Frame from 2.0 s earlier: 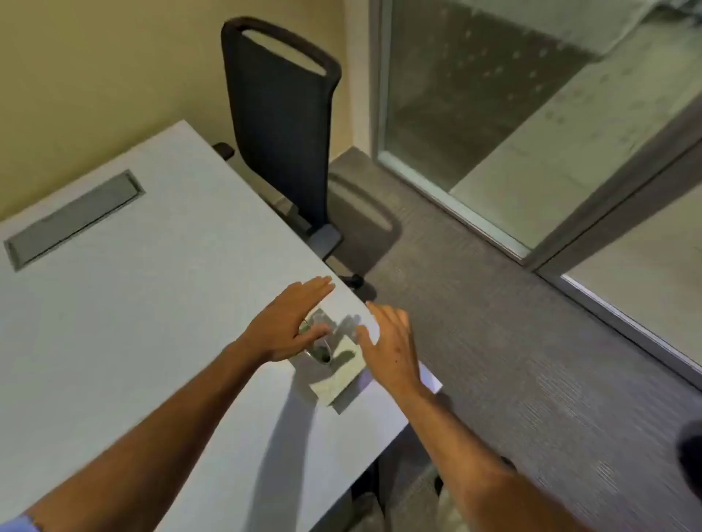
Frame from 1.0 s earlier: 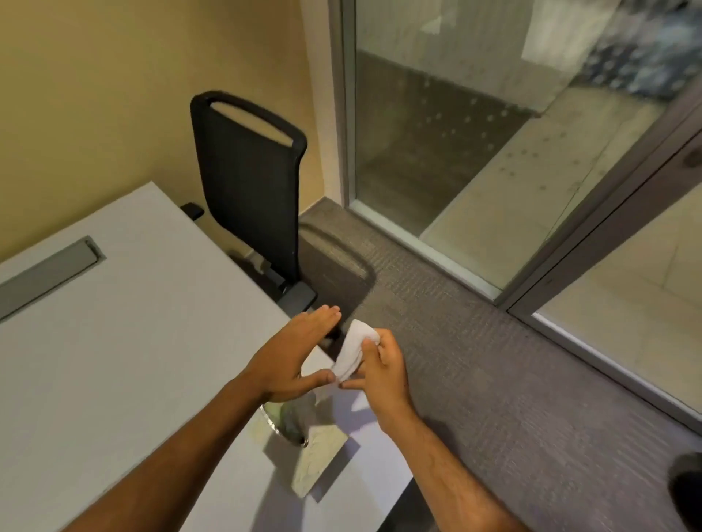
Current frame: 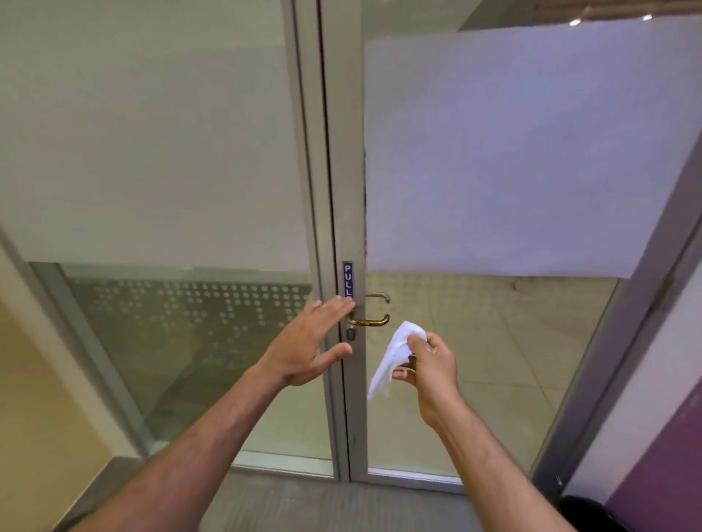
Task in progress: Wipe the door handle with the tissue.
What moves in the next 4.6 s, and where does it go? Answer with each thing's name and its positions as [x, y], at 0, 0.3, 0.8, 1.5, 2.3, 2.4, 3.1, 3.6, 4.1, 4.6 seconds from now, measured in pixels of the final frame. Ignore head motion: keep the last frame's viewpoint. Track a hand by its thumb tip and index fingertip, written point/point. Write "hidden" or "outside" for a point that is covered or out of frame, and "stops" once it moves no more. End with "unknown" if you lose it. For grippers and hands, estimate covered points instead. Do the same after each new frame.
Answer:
white tissue: [396, 354] [394, 333] [389, 309] [379, 311] [343, 317] [340, 314] [351, 310] [381, 312] [369, 333] [342, 320]
left hand: [354, 342]/[352, 300] [362, 316]/[369, 287] [358, 268]/[375, 249] [360, 264]/[371, 255] stops
right hand: [413, 344]/[404, 343] [412, 332]/[406, 332] [402, 307]/[400, 312] [389, 322]/[384, 318] [349, 343]/[352, 326] [347, 335]/[350, 319] [354, 348]/[352, 327] [392, 315]/[385, 316] [368, 341]/[366, 336] [347, 327]/[346, 325]

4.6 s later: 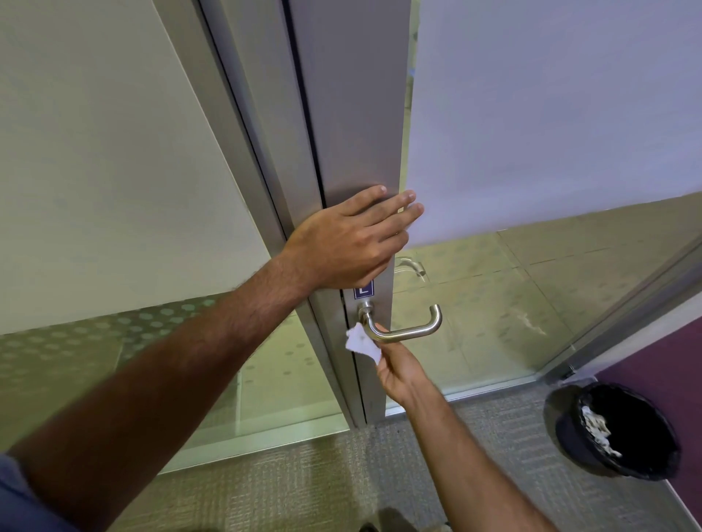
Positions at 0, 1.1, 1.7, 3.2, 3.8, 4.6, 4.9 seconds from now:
white tissue: [362, 342] [366, 318] [368, 332] [432, 339] [370, 351] [435, 309] [440, 308]
right hand: [368, 342]/[362, 334] [373, 320]/[370, 319] [385, 345]/[375, 338] [432, 328]/[419, 323] [371, 344]/[365, 332] [444, 304]/[432, 308] [443, 308]/[437, 315]

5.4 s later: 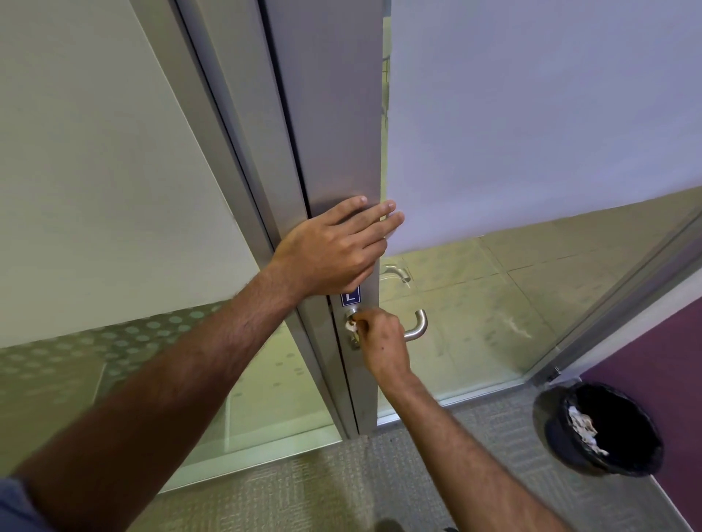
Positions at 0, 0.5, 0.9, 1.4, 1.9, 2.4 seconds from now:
white tissue: [351, 322] [354, 378] [351, 345] [413, 351] [440, 319] [658, 332]
left hand: [375, 248]/[377, 226] [373, 249]/[376, 227] [374, 249]/[375, 229] [370, 248]/[370, 231] [382, 258]/[392, 236] [663, 339]/[656, 293]
right hand: [362, 326]/[353, 329] [355, 374]/[351, 370] [360, 330]/[346, 330] [411, 341]/[405, 336] [436, 310]/[436, 305] [660, 331]/[658, 324]

